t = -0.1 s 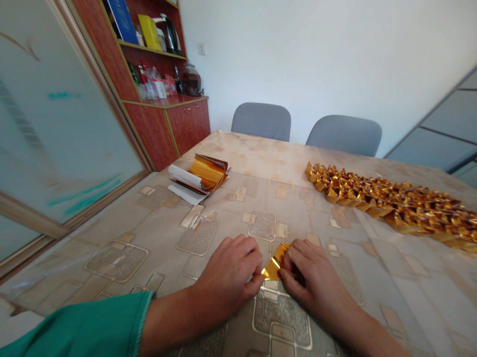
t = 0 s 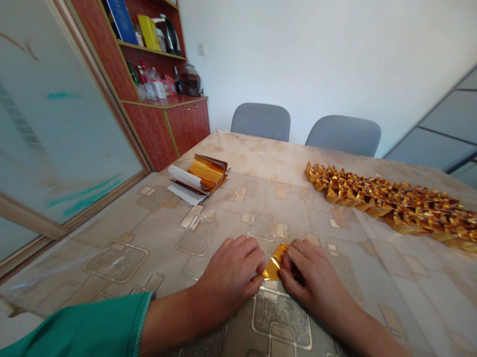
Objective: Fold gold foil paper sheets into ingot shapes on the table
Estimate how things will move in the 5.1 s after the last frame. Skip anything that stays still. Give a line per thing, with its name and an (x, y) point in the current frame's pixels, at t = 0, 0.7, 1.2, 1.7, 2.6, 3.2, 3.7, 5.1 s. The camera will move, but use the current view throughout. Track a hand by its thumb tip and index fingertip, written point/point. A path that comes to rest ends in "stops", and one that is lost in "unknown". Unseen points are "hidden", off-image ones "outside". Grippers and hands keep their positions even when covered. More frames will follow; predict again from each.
folded gold foil paper piece: (274, 265) (278, 263) (277, 264) (282, 261) (284, 261) (284, 263) (285, 264) (281, 273)
left hand: (260, 272)/(260, 274) (270, 294)/(278, 284) (262, 296)/(273, 285) (264, 295)/(274, 283) (278, 270)/(281, 257) (278, 271)/(285, 253) (278, 271)/(287, 253) (258, 284)/(277, 275)
right hand: (285, 267)/(288, 276) (285, 271)/(285, 272) (285, 275)/(282, 281) (297, 290)/(277, 287) (288, 244)/(285, 250) (295, 245)/(293, 249) (298, 254)/(294, 250) (303, 291)/(280, 275)

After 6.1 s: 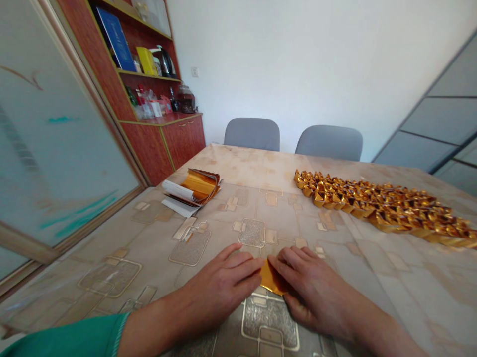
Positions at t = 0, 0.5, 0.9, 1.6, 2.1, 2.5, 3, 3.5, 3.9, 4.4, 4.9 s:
folded gold foil paper piece: (271, 277) (269, 268) (268, 267) (269, 267) (268, 268) (273, 265) (273, 263) (273, 264) (270, 266) (271, 262) (272, 253)
left hand: (250, 287)/(266, 284) (254, 285)/(270, 282) (252, 289)/(272, 279) (254, 290)/(270, 279) (252, 291)/(267, 282) (256, 286)/(264, 288) (255, 289)/(278, 283) (261, 295)/(272, 287) (261, 292)/(263, 290) (263, 266)/(260, 264) (266, 259)/(265, 257)
right hand: (287, 292)/(269, 277) (282, 270)/(279, 279) (278, 263)/(278, 271) (276, 259)/(276, 262) (276, 257)/(276, 260) (275, 256)/(277, 250) (271, 266)/(277, 257) (279, 259)/(277, 257) (279, 259)/(277, 257) (278, 258)/(279, 258) (277, 256)/(280, 260)

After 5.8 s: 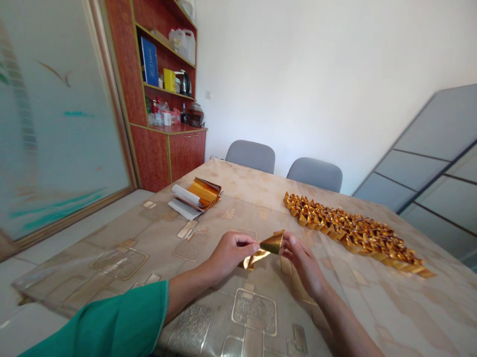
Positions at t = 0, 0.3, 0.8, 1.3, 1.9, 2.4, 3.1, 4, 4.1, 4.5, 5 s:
folded gold foil paper piece: (264, 249) (262, 255) (262, 263) (269, 243) (269, 247) (271, 243) (272, 239) (271, 241) (270, 241) (267, 238) (265, 236)
left hand: (259, 248)/(260, 257) (261, 254)/(263, 258) (265, 260)/(261, 266) (272, 236)/(265, 237) (272, 242)/(264, 244) (274, 243)/(267, 245) (277, 248)/(269, 249) (277, 252)/(271, 252) (277, 252)/(271, 253) (273, 246)/(269, 245) (271, 243)/(269, 244)
right hand: (286, 237)/(275, 239) (271, 249)/(275, 257) (274, 244)/(273, 238) (273, 264)/(268, 248) (278, 265)/(269, 256) (278, 261)/(276, 256) (279, 250)/(283, 257) (274, 252)/(278, 259) (274, 252)/(278, 259) (272, 253)/(277, 257) (273, 251)/(278, 262)

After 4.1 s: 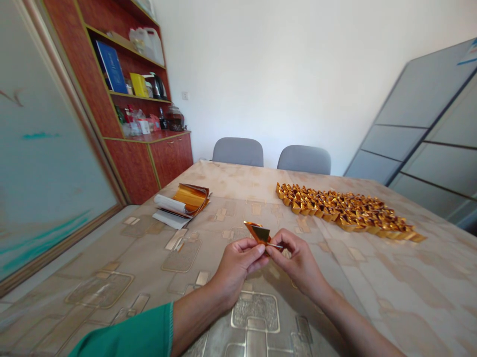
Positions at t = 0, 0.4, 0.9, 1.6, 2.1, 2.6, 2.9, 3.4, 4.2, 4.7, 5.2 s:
folded gold foil paper piece: (262, 236) (258, 234) (255, 232) (255, 231) (257, 232) (262, 230) (263, 228) (260, 242) (261, 250) (263, 245) (263, 249)
left hand: (268, 247)/(263, 248) (263, 242)/(260, 241) (262, 238)/(260, 240) (262, 238)/(258, 243) (263, 240)/(259, 243) (262, 241)/(259, 240) (266, 246)/(275, 243) (260, 235)/(255, 236) (257, 237)/(253, 238) (261, 238)/(255, 240) (261, 237)/(255, 240)
right hand: (266, 247)/(272, 253) (265, 249)/(271, 252) (264, 247)/(273, 256) (270, 241)/(274, 253) (264, 247)/(264, 254) (267, 244)/(269, 256) (268, 244)/(272, 256) (274, 240)/(274, 237) (269, 259)/(261, 232) (268, 262)/(261, 261) (271, 260)/(261, 256)

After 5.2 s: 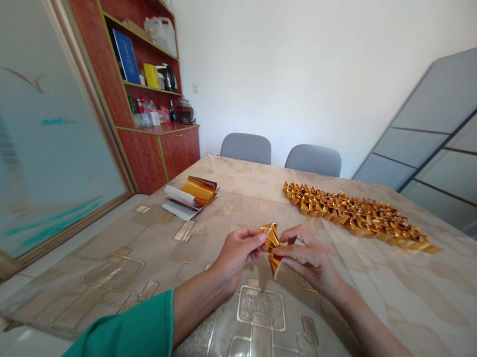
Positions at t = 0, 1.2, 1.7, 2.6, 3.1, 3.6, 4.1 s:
folded gold foil paper piece: (273, 247) (275, 238) (275, 238) (275, 235) stops
left hand: (272, 235)/(264, 237) (279, 245)/(271, 245) (282, 248)/(271, 249) (274, 241)/(262, 241) stops
right hand: (280, 259)/(271, 254) (277, 244)/(282, 254) (280, 242)/(285, 256) (280, 243)/(285, 246) (281, 242)/(282, 242) (282, 239)/(283, 244) (286, 237)/(284, 241)

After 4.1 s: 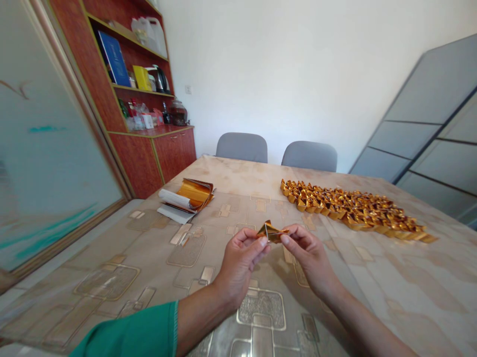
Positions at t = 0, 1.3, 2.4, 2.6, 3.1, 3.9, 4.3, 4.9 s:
left hand: (270, 239)/(259, 239) (272, 242)/(261, 243) (279, 248)/(268, 248) (279, 248)/(268, 249) (271, 241)/(261, 245) (270, 239)/(260, 241) (268, 239)/(261, 235) (272, 241)/(262, 242)
right hand: (282, 236)/(281, 239) (280, 238)/(282, 242) (278, 243)/(282, 250) (279, 240)/(283, 249) (274, 244)/(278, 244) (280, 240)/(280, 242) (278, 244)/(278, 240) (279, 241)/(282, 247)

